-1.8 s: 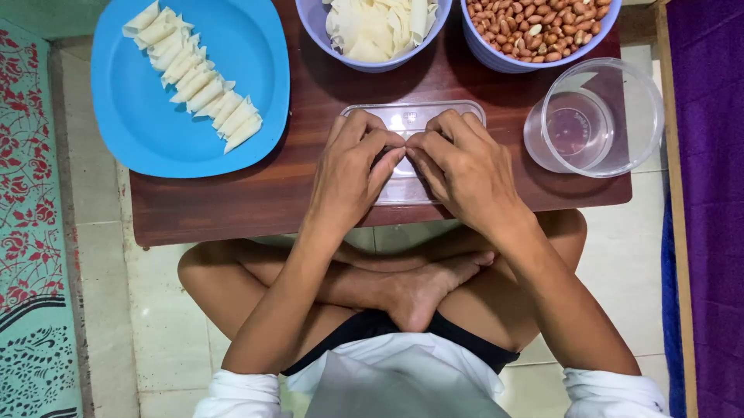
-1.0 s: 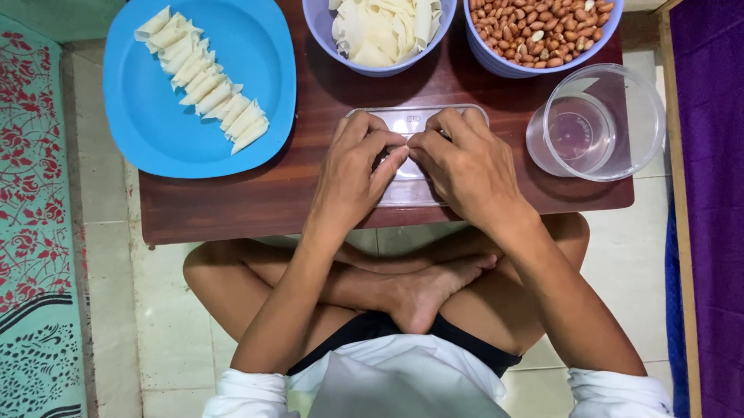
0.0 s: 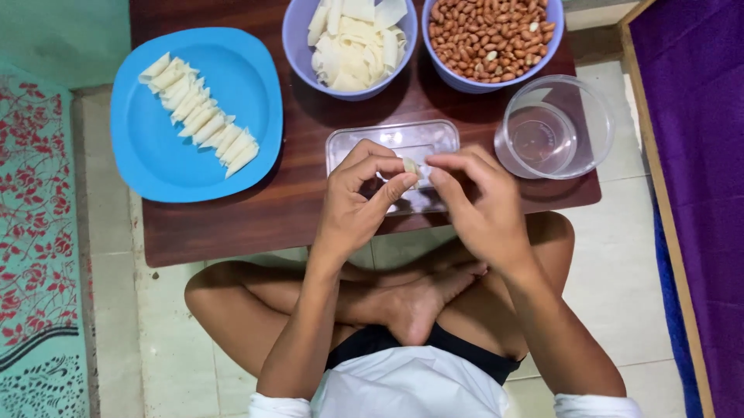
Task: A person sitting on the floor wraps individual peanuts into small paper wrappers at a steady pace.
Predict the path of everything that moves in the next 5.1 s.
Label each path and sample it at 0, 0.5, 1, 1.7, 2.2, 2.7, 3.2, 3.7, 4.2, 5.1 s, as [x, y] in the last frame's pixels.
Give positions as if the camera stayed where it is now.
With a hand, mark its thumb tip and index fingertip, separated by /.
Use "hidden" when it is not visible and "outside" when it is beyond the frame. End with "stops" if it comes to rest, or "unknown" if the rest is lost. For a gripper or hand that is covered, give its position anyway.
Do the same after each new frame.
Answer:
small rolled white wrapper: [410, 167] [472, 166] [477, 167] [458, 178] [418, 184] [388, 197] [373, 157] [367, 162] stops
left hand: [414, 176]/[413, 168] [470, 171]/[468, 173] [479, 175]/[478, 174] [468, 187]/[461, 185] [429, 193]/[413, 182] [412, 225]/[393, 185] [363, 156]/[364, 147] [374, 170]/[375, 154] [373, 171]/[369, 165] [368, 170]/[363, 166]
right hand: [432, 174]/[425, 160] [513, 166]/[518, 161] [495, 181]/[488, 162] [472, 182]/[466, 182] [434, 191]/[418, 188] [397, 203]/[386, 205] [381, 161]/[375, 163] [376, 160]/[368, 162] [389, 158]/[375, 158] [390, 167]/[379, 161]

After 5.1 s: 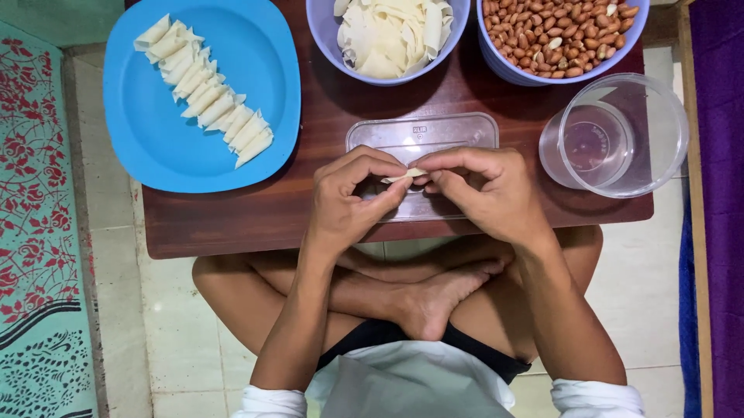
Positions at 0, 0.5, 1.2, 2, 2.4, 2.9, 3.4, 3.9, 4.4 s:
right hand: [434, 176]/[422, 168] [419, 186]/[414, 175] [422, 186]/[419, 181] [415, 180]/[412, 175] [419, 182]/[412, 177] [418, 181]/[413, 178] [416, 182]/[408, 177] [436, 178]/[418, 173] [434, 178]/[423, 173]

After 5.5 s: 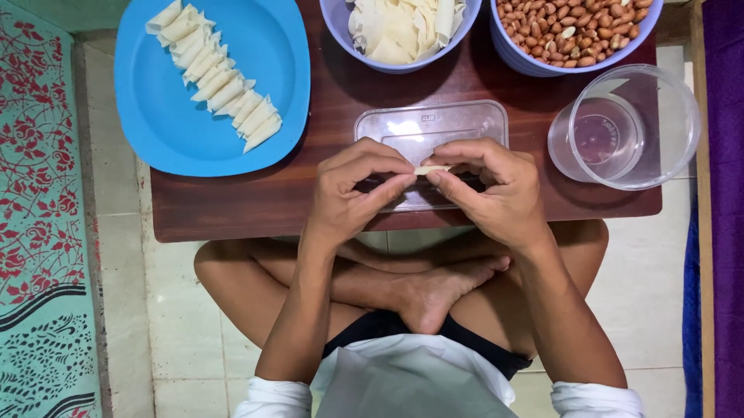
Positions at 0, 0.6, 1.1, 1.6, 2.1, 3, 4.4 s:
small rolled white wrapper: [429, 170] [401, 172] [245, 143] [226, 106] [231, 102] [202, 101] [210, 91]
left hand: [412, 179]/[413, 168] [397, 183]/[401, 169] [244, 147]/[236, 139] [214, 113]/[209, 108] [218, 116]/[217, 104] [190, 113]/[193, 108] [198, 109]/[182, 93]
right hand: [434, 174]/[438, 152] [415, 177]/[417, 169] [245, 142]/[244, 138] [232, 97]/[221, 90] [244, 103]/[226, 96] [289, 124]/[268, 123] [225, 87]/[203, 73]

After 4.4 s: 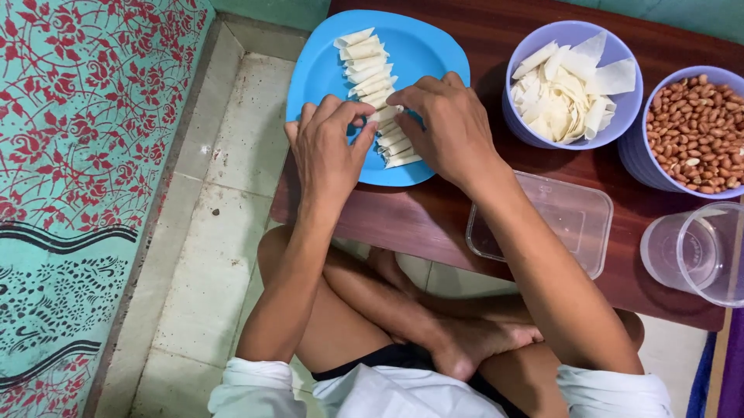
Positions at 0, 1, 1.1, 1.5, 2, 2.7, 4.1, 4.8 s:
flat square white wrapper: hidden hidden hidden hidden [628, 119] [573, 230] [362, 106] [453, 164]
single reddish-brown peanut: hidden hidden hidden hidden hidden [453, 135] hidden [505, 201]
left hand: [371, 126]/[370, 110] [478, 141]/[481, 132] [511, 143]/[514, 132] [532, 136]/[532, 133] [561, 144]/[563, 134] [584, 247]/[578, 233] [351, 97]/[361, 98] [447, 154]/[450, 160]
right hand: [408, 119]/[397, 102] [578, 127]/[572, 111] [588, 142]/[583, 117] [558, 114]/[576, 84] [631, 123]/[628, 102] [597, 225]/[584, 221] [426, 109]/[416, 105] [511, 214]/[498, 198]

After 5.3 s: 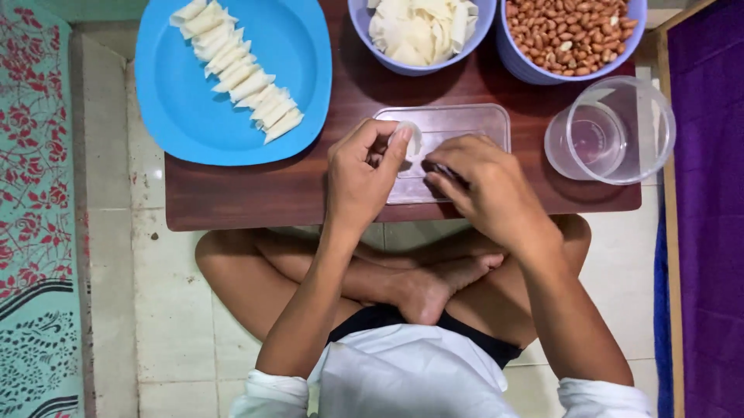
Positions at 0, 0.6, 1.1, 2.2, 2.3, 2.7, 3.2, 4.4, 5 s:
flat square white wrapper: [408, 138] [450, 147] [476, 137] [465, 135] [468, 134] [465, 149] [454, 158] [459, 145] [455, 139]
left hand: [410, 135]/[414, 136] [444, 138]/[448, 136] [470, 132]/[471, 128] [444, 116]/[461, 118] [454, 129]/[462, 127] [465, 160]/[462, 142] [457, 147]/[460, 139] [452, 130]/[457, 144] [467, 152]/[460, 147]
right hand: [434, 176]/[427, 164] [485, 168]/[478, 160] [560, 106]/[553, 95] [466, 154]/[465, 141] [479, 152]/[469, 143] [469, 163]/[483, 126] [465, 152]/[465, 133] [468, 138]/[464, 134] [474, 137]/[465, 133]

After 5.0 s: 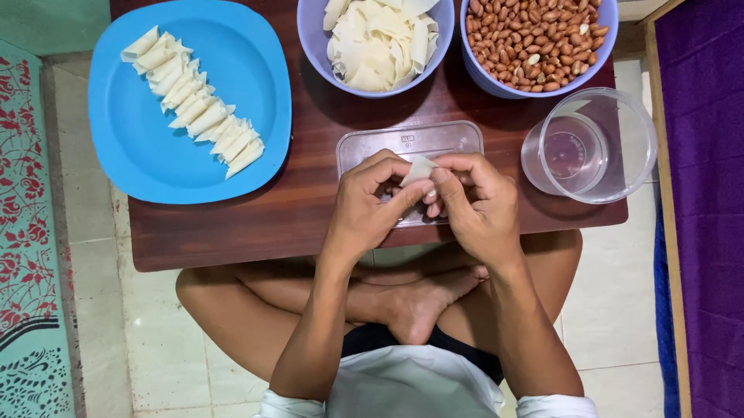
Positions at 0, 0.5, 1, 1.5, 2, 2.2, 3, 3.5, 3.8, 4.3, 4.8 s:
left hand: [430, 186]/[425, 181] [418, 179]/[421, 173] [408, 169]/[414, 171] [417, 175]/[419, 170] [423, 182]/[412, 150] [412, 172]/[415, 165] [414, 172]/[416, 156] [417, 176]/[419, 166] [415, 171]/[419, 166] [421, 174]/[417, 162] [425, 182]/[414, 163]
right hand: [438, 170]/[429, 164] [435, 172]/[435, 167] [429, 179]/[431, 171] [436, 171]/[432, 166] [434, 172]/[431, 165] [436, 172]/[433, 164] [439, 169]/[435, 162] [438, 171]/[434, 164] [422, 180]/[425, 162] [438, 169]/[444, 143] [432, 179]/[444, 143]

